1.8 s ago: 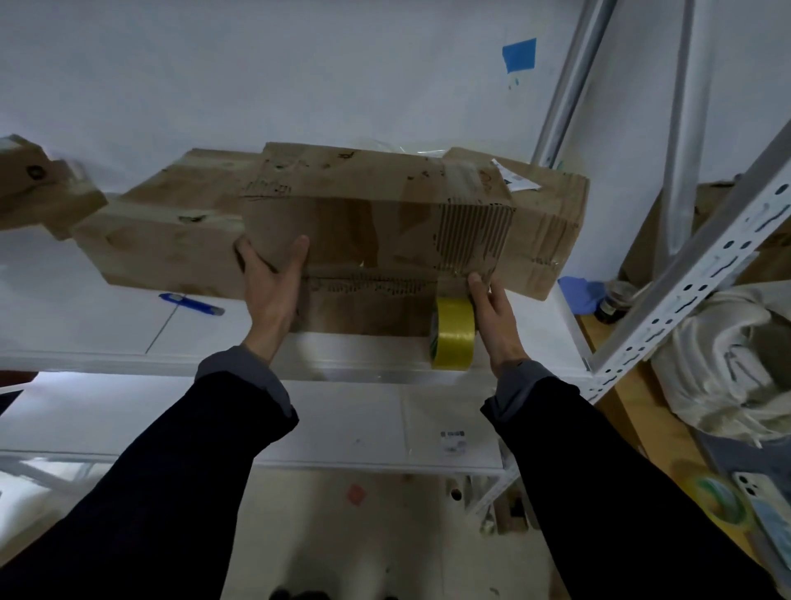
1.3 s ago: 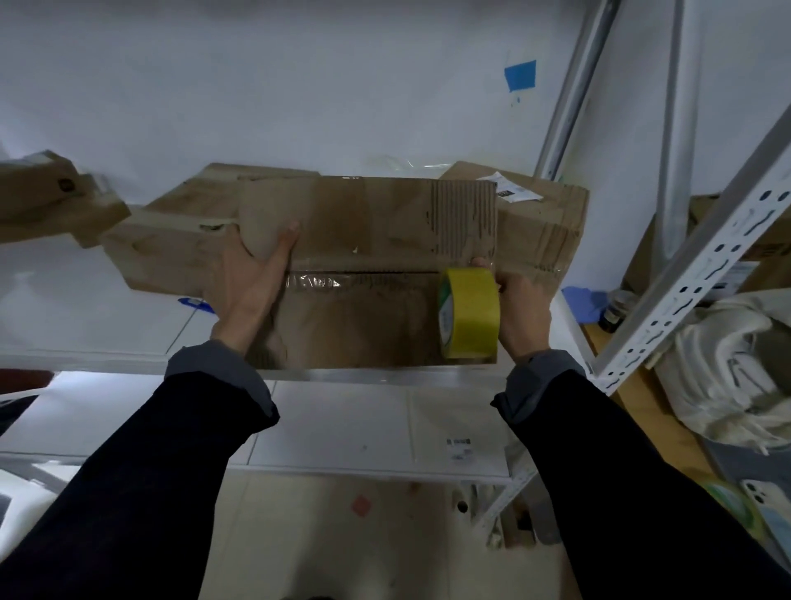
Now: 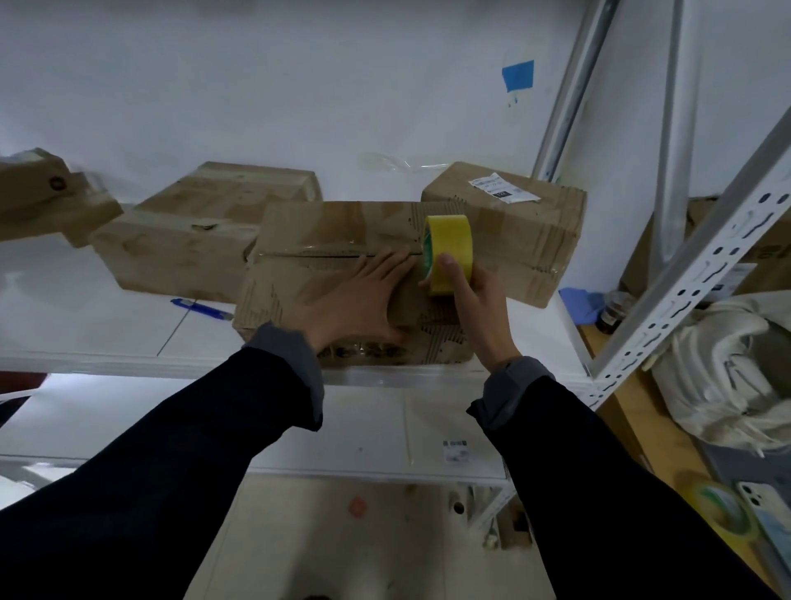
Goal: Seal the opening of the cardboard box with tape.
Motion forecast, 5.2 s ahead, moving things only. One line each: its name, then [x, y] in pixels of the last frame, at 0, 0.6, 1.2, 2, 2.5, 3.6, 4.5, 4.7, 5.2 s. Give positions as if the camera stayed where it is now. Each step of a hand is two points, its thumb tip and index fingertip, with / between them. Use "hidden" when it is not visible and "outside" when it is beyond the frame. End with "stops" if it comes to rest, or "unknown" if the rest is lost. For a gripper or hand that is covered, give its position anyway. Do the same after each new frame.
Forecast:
cardboard box with black printed characters: [352, 280] [355, 280] [357, 284] [358, 284] [358, 286] [360, 289] [362, 289] [360, 287] [366, 251]
yellowish packing tape roll: [447, 254] [456, 332] [455, 374] [444, 383] [447, 430] [427, 430] stops
left hand: [416, 342]/[412, 253] [417, 333]/[410, 251] [420, 335]/[415, 236] [426, 330]/[446, 264] [426, 334]/[446, 273] [297, 321]/[260, 300] [292, 287]/[263, 280] [287, 261]/[255, 256] [274, 175]/[241, 217]
right hand: [444, 253]/[432, 273] [451, 308]/[441, 317] [445, 320]/[439, 321] [434, 349]/[428, 344] [436, 368]/[427, 374] [476, 306]/[464, 307] [488, 290]/[473, 301] [489, 273]/[494, 277] [498, 243]/[497, 270]

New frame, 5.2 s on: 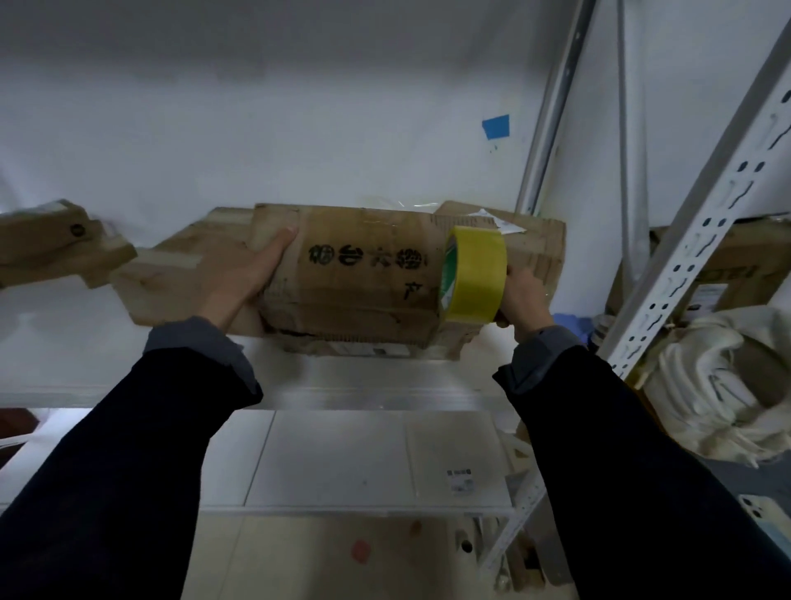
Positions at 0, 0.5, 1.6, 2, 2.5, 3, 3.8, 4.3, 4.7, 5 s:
yellowish packing tape roll: [473, 275] [473, 275] [447, 194] [462, 243] [451, 321] [433, 369] [422, 361] stops
left hand: [292, 216]/[257, 253] [405, 270]/[397, 209] [431, 263]/[415, 220] [426, 256]/[417, 213] [432, 265]/[418, 218] [431, 264]/[417, 219] [372, 296]/[370, 268] [219, 341]/[226, 334] [149, 353]/[153, 352] [165, 362]/[172, 371]
right hand: [488, 268]/[489, 293] [471, 239]/[480, 259] [437, 209]/[447, 218] [462, 230]/[462, 242] [447, 305]/[449, 311] [439, 333]/[435, 336] [429, 337]/[449, 340] [243, 336]/[242, 339] [216, 346]/[217, 339] [227, 360]/[225, 351]

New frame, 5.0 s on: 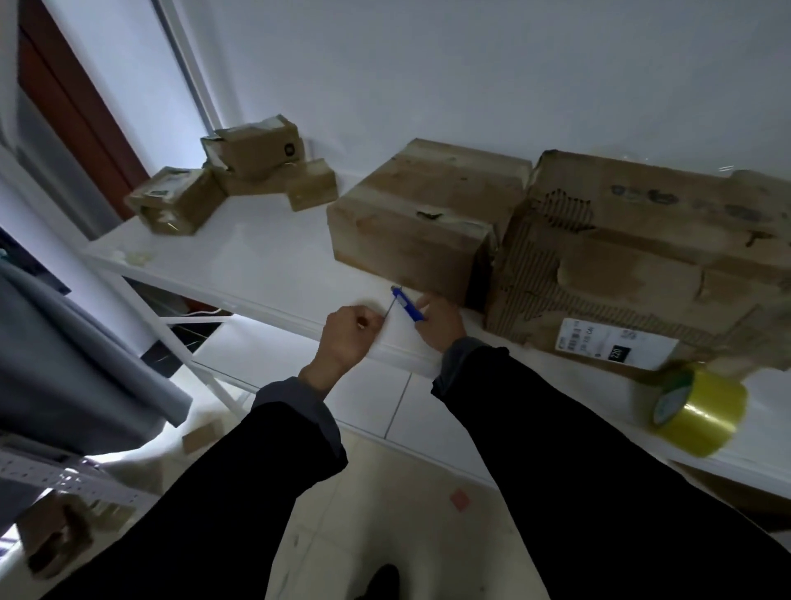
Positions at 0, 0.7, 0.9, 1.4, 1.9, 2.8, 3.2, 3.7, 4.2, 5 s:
yellowish packing tape roll: [698, 409] [698, 409] [711, 415] [731, 428] [728, 424] [717, 424] [714, 423] [712, 426] [712, 424] [695, 420]
blue utility knife: [408, 304] [772, 357] outside outside outside outside [781, 426] [772, 428] outside outside
left hand: [378, 318]/[381, 328] [687, 368]/[656, 363] [750, 389]/[710, 373] [786, 416]/[739, 360] [761, 412]/[726, 359] [758, 400]/[697, 349] [752, 402]/[712, 369] [753, 409]/[718, 379] [758, 408]/[734, 380] [734, 420]/[723, 392]
right hand: [426, 325]/[422, 313] [724, 345]/[701, 359] [787, 374]/[766, 387] [784, 395]/[766, 375] [772, 395]/[752, 380] outside outside/[777, 422] [765, 435]/[761, 429] [722, 428]/[720, 418] [703, 445]/[692, 417]

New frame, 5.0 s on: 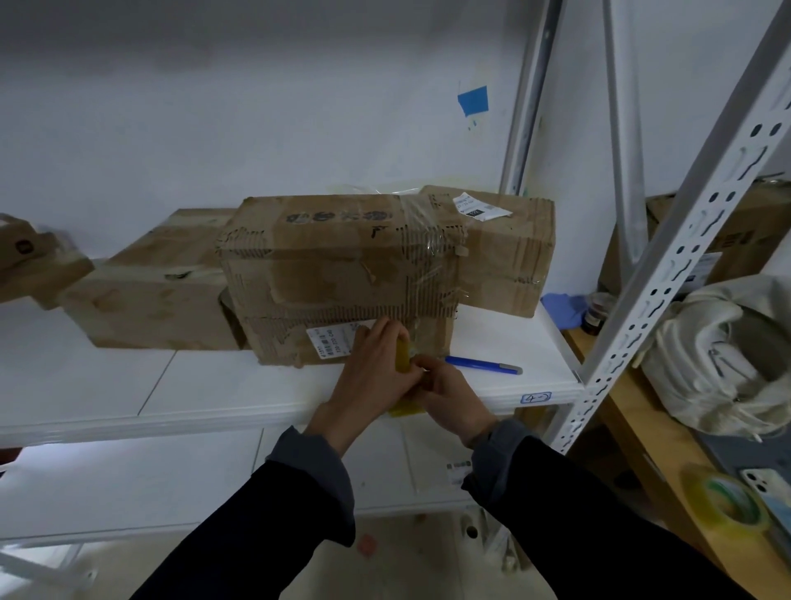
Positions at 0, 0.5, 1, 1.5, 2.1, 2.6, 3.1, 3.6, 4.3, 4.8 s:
yellowish packing tape roll: [403, 375] [402, 376] [403, 378] [405, 379] [403, 381] [396, 388] [399, 393] [400, 388] [414, 371] [426, 368]
left hand: [421, 363]/[406, 345] [414, 361]/[401, 346] [414, 364]/[401, 348] [416, 362]/[403, 351] [412, 363]/[400, 351] [394, 354]/[394, 355] [388, 370]/[386, 364] [388, 357]/[384, 360] [386, 353]/[391, 353] [414, 335]/[412, 329]
right hand: [413, 392]/[402, 373] [409, 389]/[399, 372] [410, 390]/[399, 374] [413, 393]/[401, 374] [411, 394]/[397, 376] [408, 400]/[400, 382] [408, 401]/[400, 378] [409, 394]/[407, 375] [416, 371]/[401, 342] [437, 364]/[430, 350]

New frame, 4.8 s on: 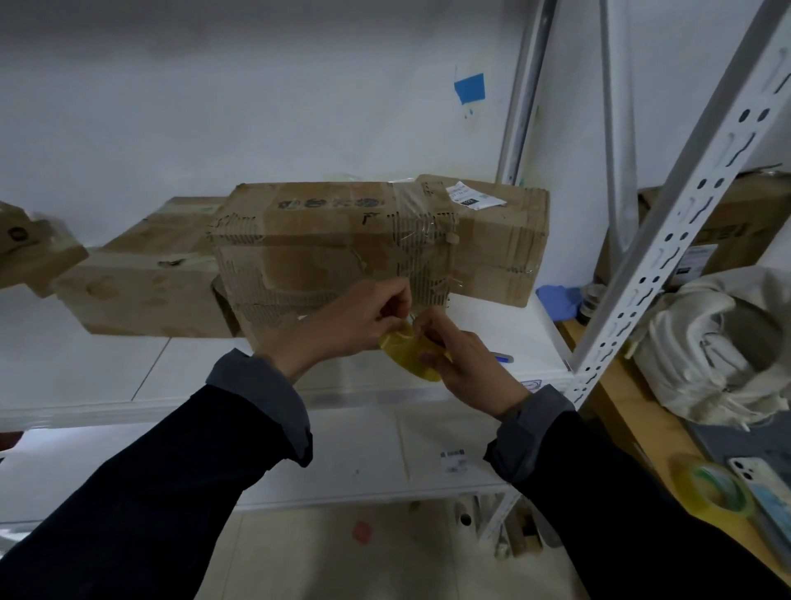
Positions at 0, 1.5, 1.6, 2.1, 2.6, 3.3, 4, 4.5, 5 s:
yellowish packing tape roll: [413, 354] [480, 283] [480, 283] [480, 283] [480, 283] [480, 283] [480, 283] [480, 283] [482, 306]
left hand: [402, 322]/[400, 316] [417, 239]/[412, 199] [417, 237]/[412, 198] [415, 228]/[413, 198] [414, 236]/[413, 202] [424, 265]/[408, 212] [419, 297]/[407, 209] [434, 263]/[417, 209] [419, 269]/[410, 238]
right hand: [425, 350]/[417, 335] [450, 224]/[457, 218] [452, 235]/[461, 229] [432, 257]/[449, 246] [423, 265]/[443, 247] [427, 268]/[460, 225] [401, 311]/[447, 253] [432, 291]/[452, 267] [499, 326]/[487, 313]

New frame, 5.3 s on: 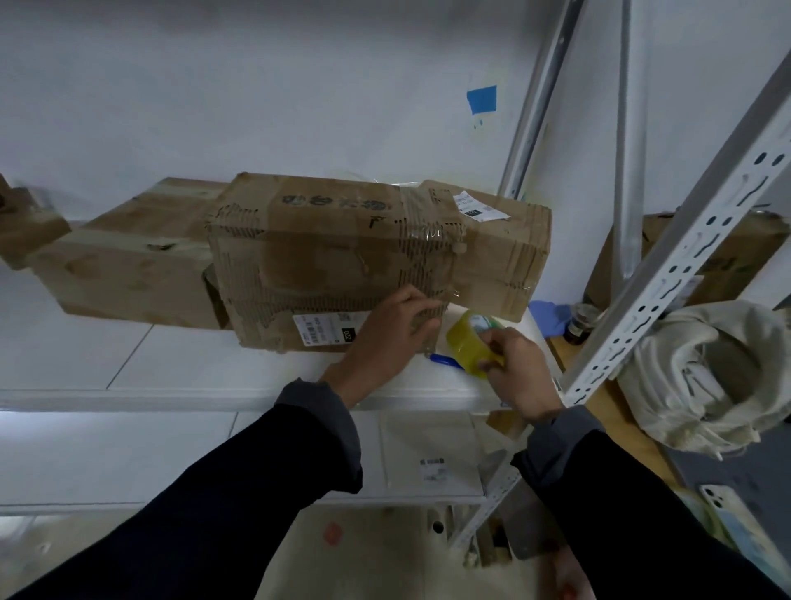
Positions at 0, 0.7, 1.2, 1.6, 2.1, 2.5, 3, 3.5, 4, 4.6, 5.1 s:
cardboard box with black printed characters: [331, 262] [331, 262] [331, 262] [341, 262] [338, 257] [307, 252] [287, 259] [294, 315] [309, 304] [283, 311] [283, 311]
yellowish packing tape roll: [476, 344] [305, 405] [200, 392] [417, 347] [415, 308] [370, 290] [352, 290] [381, 299] [325, 273] [143, 446] outside
left hand: [436, 317]/[438, 303] [316, 360]/[317, 363] [310, 325]/[305, 324] [266, 312]/[230, 291] [276, 318]/[234, 286] [253, 309]/[214, 281] [226, 291]/[192, 282] [221, 307]/[192, 278] [246, 337]/[198, 268] [274, 322]/[266, 310] [185, 279]/[181, 274]
right hand: [485, 367]/[481, 346] [352, 391]/[348, 381] [318, 337]/[317, 337] [462, 317]/[463, 322] [464, 294]/[464, 291] [429, 282]/[429, 282] [421, 270]/[421, 270] [432, 261]/[432, 260] [410, 215]/[410, 223] [276, 328]/[274, 329] [202, 309]/[251, 258]

